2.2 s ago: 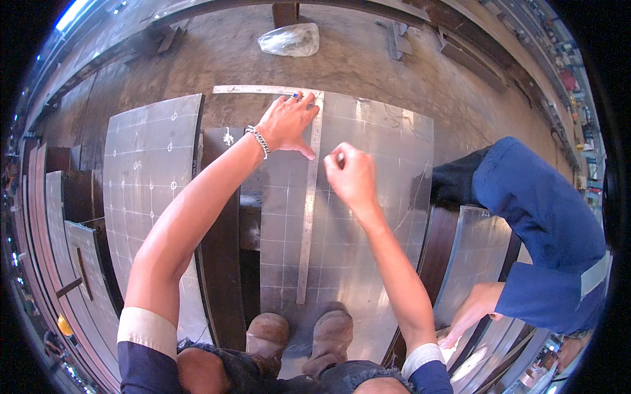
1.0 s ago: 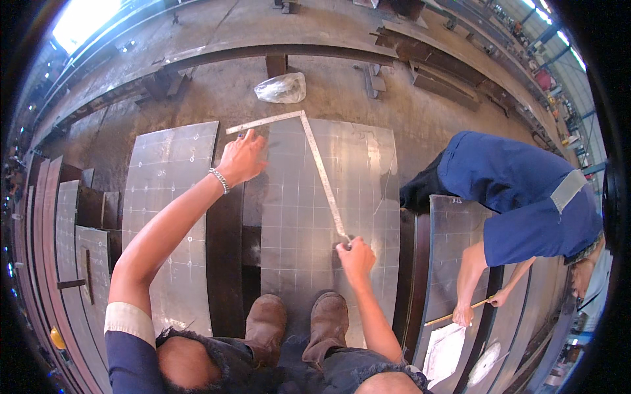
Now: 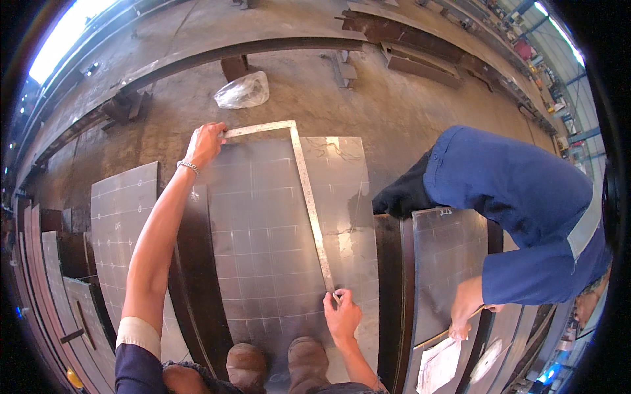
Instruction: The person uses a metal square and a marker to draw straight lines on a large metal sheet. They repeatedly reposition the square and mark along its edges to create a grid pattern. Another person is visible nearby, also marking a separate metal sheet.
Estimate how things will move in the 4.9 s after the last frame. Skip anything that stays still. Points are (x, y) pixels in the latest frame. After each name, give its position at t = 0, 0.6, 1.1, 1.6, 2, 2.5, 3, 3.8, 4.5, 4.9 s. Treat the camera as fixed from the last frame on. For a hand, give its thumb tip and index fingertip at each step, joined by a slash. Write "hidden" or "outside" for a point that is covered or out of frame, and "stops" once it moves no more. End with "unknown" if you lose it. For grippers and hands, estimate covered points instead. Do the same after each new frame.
L-shaped metal square: (307, 189) (324, 201) stops
white chalk marker: (336, 297) (342, 306) (341, 308) (337, 310) stops
left hand: (223, 142)/(223, 132) (248, 145)/(250, 136) stops

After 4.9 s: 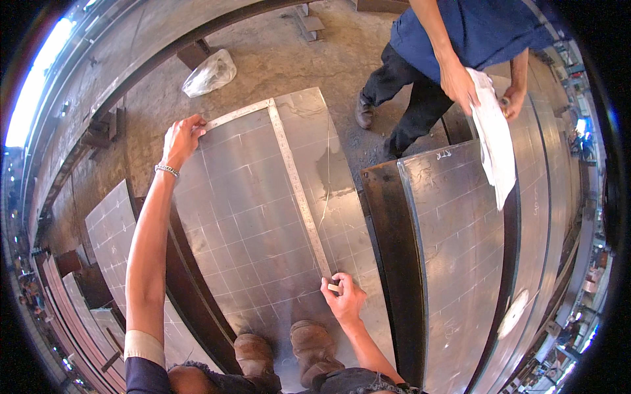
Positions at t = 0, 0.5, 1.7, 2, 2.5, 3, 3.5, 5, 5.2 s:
white chalk marker: (333, 288) (335, 287) (334, 287) (334, 287) (335, 287) (335, 288) (335, 287) hidden (315, 158)
left hand: (202, 130)/(202, 124) (203, 128)/(203, 122) (291, 170)/(278, 127) (290, 171)/(278, 126) (290, 170)/(279, 128) (290, 169)/(279, 126) (290, 169)/(279, 127) (290, 168)/(280, 128) (296, 169)/(285, 128)
right hand: (323, 279)/(336, 278) (324, 279)/(336, 278) (324, 280)/(336, 278) (324, 279)/(336, 278) (324, 279)/(337, 278) (325, 279)/(337, 278) (324, 279)/(337, 277) (298, 159)/(301, 153) (313, 163)/(318, 164)

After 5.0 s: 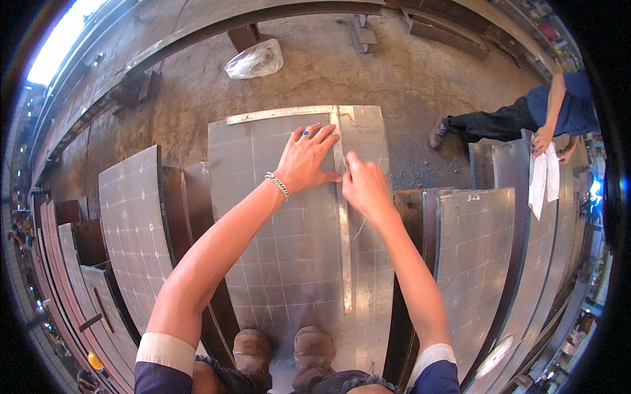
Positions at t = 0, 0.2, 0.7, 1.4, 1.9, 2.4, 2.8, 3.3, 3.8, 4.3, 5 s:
L-shaped metal square: (341, 187) (343, 188) (348, 184) (348, 184) (344, 187) (373, 189) (541, 230) (467, 273) (441, 282) stops
white chalk marker: hidden (366, 175) hidden hidden hidden hidden hidden (445, 374) (431, 345) (451, 331) (430, 358)
left hand: (335, 178)/(335, 136) (341, 179)/(340, 137) (346, 176)/(339, 131) (239, 161)/(226, 137) (230, 169)/(220, 145) (223, 160)/(212, 134) (313, 120)/(282, 60) (354, 188)/(372, 181) (407, 277)/(415, 253) (263, 369)/(262, 341) (409, 233)/(406, 214)
right hand: (348, 171)/(351, 166) (363, 179)/(367, 180) (368, 263)/(378, 259) (355, 270)/(371, 267) (356, 274)/(380, 261) (378, 297)/(390, 301) (447, 387)/outside (436, 375)/(441, 374) (424, 347)/(430, 341) (451, 334)/(449, 332) (425, 355)/(433, 354)

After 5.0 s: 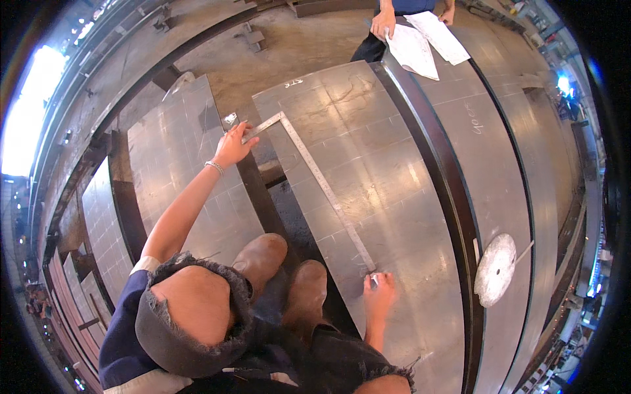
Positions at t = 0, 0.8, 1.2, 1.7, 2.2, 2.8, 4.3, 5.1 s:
L-shaped metal square: (317, 172) (306, 173) (307, 180) (315, 169) (313, 175) stops
white chalk marker: (376, 281) (364, 278) (359, 279) (370, 272) (366, 279) stops
left hand: (257, 142)/(249, 129) (247, 128)/(250, 122) (230, 97)/(230, 95) (306, 119)/(302, 108) (289, 113)/(286, 107) (284, 110)/(282, 103) (286, 113)/(283, 107) (291, 142)/(283, 112)
right hand: (367, 279)/(376, 275) (352, 275)/(362, 271) (355, 275)/(360, 275) (361, 271)/(368, 267) (355, 275)/(363, 272) stops

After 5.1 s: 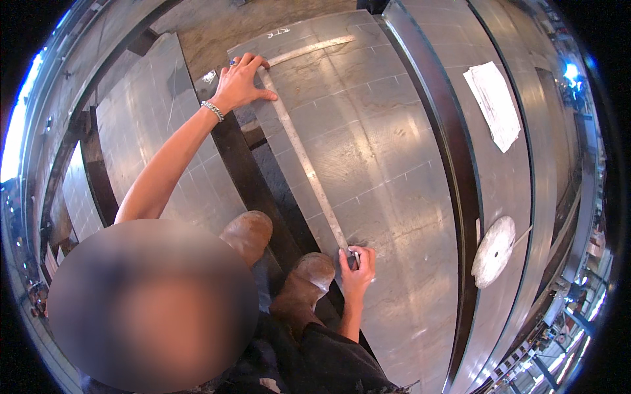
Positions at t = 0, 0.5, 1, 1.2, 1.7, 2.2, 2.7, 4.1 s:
left hand: (274, 100)/(265, 66) (271, 94)/(267, 66) (270, 95)/(263, 72) (271, 95)/(262, 72) (272, 95)/(262, 73) (271, 95)/(262, 73) (275, 99)/(267, 75) (275, 101)/(272, 87)

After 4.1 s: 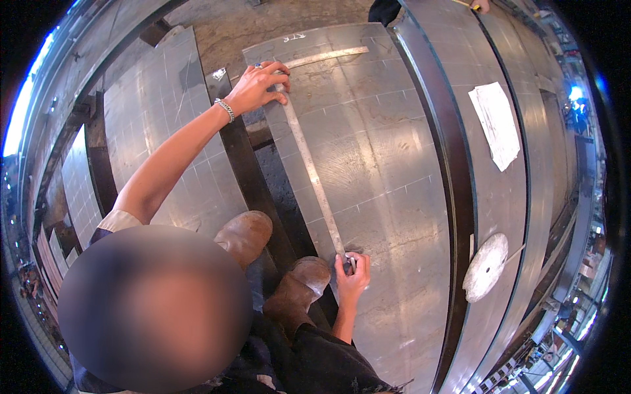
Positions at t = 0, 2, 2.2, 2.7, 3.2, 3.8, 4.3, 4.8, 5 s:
white chalk marker: (353, 263) (352, 265) (351, 265) (352, 262) (353, 262) (352, 261) (341, 207) (287, 143) (286, 135)
left hand: (285, 104)/(283, 90) (284, 106)/(283, 97) (283, 105)/(281, 97) (294, 123)/(280, 97) (299, 133)/(290, 100) (298, 133)/(291, 101) (296, 133)/(289, 100) (298, 133)/(293, 102) (299, 133)/(296, 101)
right hand: (340, 257)/(349, 257) (339, 259)/(348, 260) (338, 259)/(348, 260) (339, 256)/(349, 257) (340, 255)/(350, 256) (338, 257)/(349, 256) (352, 205)/(357, 205) (288, 155)/(292, 147) (286, 144)/(291, 141)

